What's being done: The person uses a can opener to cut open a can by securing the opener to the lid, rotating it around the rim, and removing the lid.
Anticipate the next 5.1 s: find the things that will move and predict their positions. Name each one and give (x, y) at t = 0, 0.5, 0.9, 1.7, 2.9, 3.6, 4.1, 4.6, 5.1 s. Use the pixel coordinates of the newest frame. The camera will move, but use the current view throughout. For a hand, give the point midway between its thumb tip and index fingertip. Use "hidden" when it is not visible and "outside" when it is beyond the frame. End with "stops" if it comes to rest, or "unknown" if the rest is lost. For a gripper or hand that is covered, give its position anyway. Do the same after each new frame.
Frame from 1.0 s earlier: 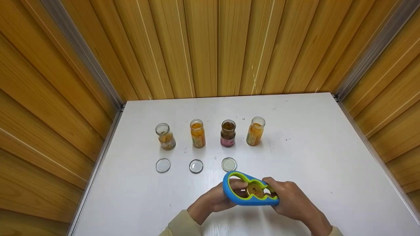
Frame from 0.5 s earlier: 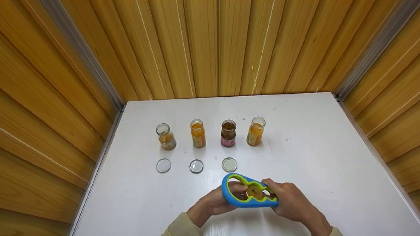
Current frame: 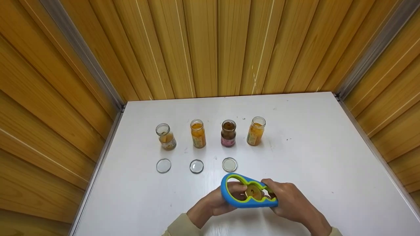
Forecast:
blue and green jar opener: (253, 193) (254, 192) (255, 190) (262, 182) (300, 163) (312, 159) (315, 159) stops
gold metal jar lid: (254, 192) (253, 192) (250, 191) (247, 192) (251, 176) (258, 164) (263, 158) (262, 158) (259, 159)
left hand: (256, 188) (256, 188) (254, 186) (249, 184) (256, 171) (266, 162) (273, 159) (272, 160) (268, 160)
right hand: (266, 197) (266, 196) (268, 194) (277, 188) (316, 174) (328, 174) (331, 173) stops

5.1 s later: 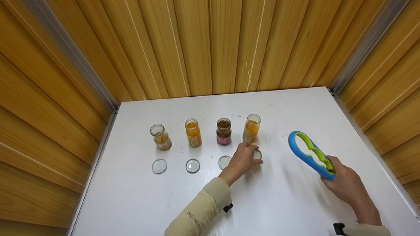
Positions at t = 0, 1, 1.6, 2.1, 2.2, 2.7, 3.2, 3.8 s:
blue and green jar opener: (312, 156) (313, 158) (312, 159) (313, 159) (313, 159) (314, 159) (317, 158) (322, 161)

